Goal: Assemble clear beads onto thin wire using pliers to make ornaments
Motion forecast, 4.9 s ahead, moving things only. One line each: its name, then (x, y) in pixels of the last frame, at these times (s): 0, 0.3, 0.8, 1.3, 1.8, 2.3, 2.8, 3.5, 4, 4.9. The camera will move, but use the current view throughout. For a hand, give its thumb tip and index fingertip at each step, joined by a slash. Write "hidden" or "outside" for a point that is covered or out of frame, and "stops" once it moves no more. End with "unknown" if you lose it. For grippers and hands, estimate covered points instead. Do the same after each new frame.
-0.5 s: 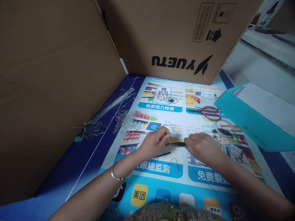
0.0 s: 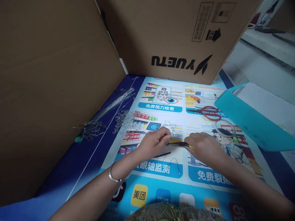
yellow-handled needle-nose pliers: (183, 144) (182, 143) (179, 145) (178, 145) (178, 146) (178, 146) (178, 145) (179, 148) (181, 150) (190, 161)
small clear bead ornament piece: (169, 142) (166, 143) (165, 145) (165, 143) (166, 143) (167, 143) (166, 141) (167, 143) (167, 144) (156, 146)
left hand: (169, 137)/(169, 140) (167, 135)/(167, 138) (166, 131)/(165, 136) (168, 134)/(166, 137) (169, 134)/(167, 138) (170, 135)/(167, 139) (167, 133)/(166, 136) (168, 137)/(169, 138) (168, 140)/(169, 139) (151, 148)/(153, 151)
right hand: (186, 147)/(188, 145) (184, 145)/(186, 142) (186, 142)/(183, 138) (186, 142)/(182, 139) (187, 142)/(181, 140) (187, 142)/(182, 141) (184, 144)/(182, 141) (181, 152)/(186, 151) (179, 154)/(186, 152) (193, 164)/(196, 159)

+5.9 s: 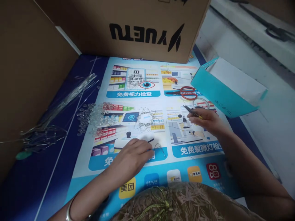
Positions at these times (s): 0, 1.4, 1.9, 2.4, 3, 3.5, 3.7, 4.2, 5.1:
yellow-handled needle-nose pliers: (194, 113) (179, 152) (184, 151) (184, 145) (184, 141) (184, 138) (184, 138) (175, 149) (173, 150)
left hand: (150, 155)/(154, 156) (159, 153)/(161, 151) (160, 153)/(162, 154) (162, 155)/(162, 155) (155, 154)/(156, 154) (161, 157)/(161, 156) (160, 155)/(161, 155) (150, 149)/(150, 150) (156, 148)/(156, 148)
right hand: (191, 119)/(188, 119) (185, 151)/(184, 148) (188, 153)/(186, 148) (187, 148)/(186, 143) (187, 143)/(187, 138) (186, 141)/(186, 134) (186, 142)/(186, 135) (180, 149)/(178, 144) (182, 148)/(180, 148)

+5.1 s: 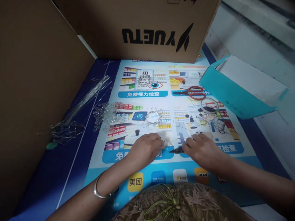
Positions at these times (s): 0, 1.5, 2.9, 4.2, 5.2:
yellow-handled needle-nose pliers: (180, 150) (176, 124) (172, 129) (176, 129) (178, 124)
left hand: (163, 147)/(163, 146) (164, 133)/(165, 134) (164, 133)/(165, 137) (166, 133)/(165, 135) (167, 135)/(165, 138)
right hand: (189, 148)/(187, 148) (173, 131)/(173, 133) (170, 137)/(170, 137) (170, 136)/(170, 137) (173, 131)/(174, 132)

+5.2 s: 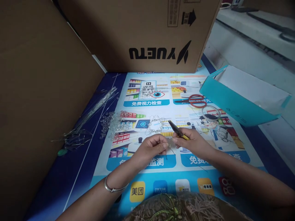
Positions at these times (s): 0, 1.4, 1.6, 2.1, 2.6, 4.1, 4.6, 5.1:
yellow-handled needle-nose pliers: (178, 132) (183, 150) (187, 151) (188, 149) (187, 149) (184, 149) (186, 147) (182, 146)
short bent thin wire: (171, 149) (166, 154) (171, 152) (171, 150) (168, 148) (167, 149) (169, 147) hidden
left hand: (167, 143)/(166, 146) (167, 148)/(167, 149) (171, 147)/(173, 147) (168, 146)/(171, 144) (165, 140)/(163, 145) (163, 141)/(158, 145) (165, 145)/(162, 152) (164, 143)/(165, 144)
right hand: (174, 139)/(174, 140) (187, 151)/(187, 149) (192, 153)/(193, 150) (191, 151)/(194, 149) (190, 150)/(194, 148) (192, 149)/(193, 148) (195, 147)/(196, 148) (185, 150)/(187, 147)

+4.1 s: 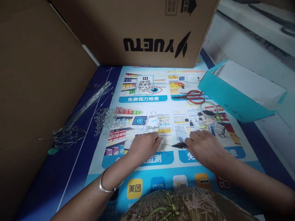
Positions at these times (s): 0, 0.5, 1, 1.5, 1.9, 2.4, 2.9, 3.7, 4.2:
yellow-handled needle-nose pliers: (183, 145) (184, 143) (181, 143) (178, 145) (177, 145) stops
left hand: (161, 138)/(155, 142) (163, 142)/(160, 149) (161, 140)/(163, 140) (157, 142)/(161, 137) stops
right hand: (191, 145)/(191, 145) (193, 143)/(194, 144) (183, 146)/(185, 144) (177, 149)/(185, 155) (176, 149)/(184, 155) (176, 148)/(181, 155) stops

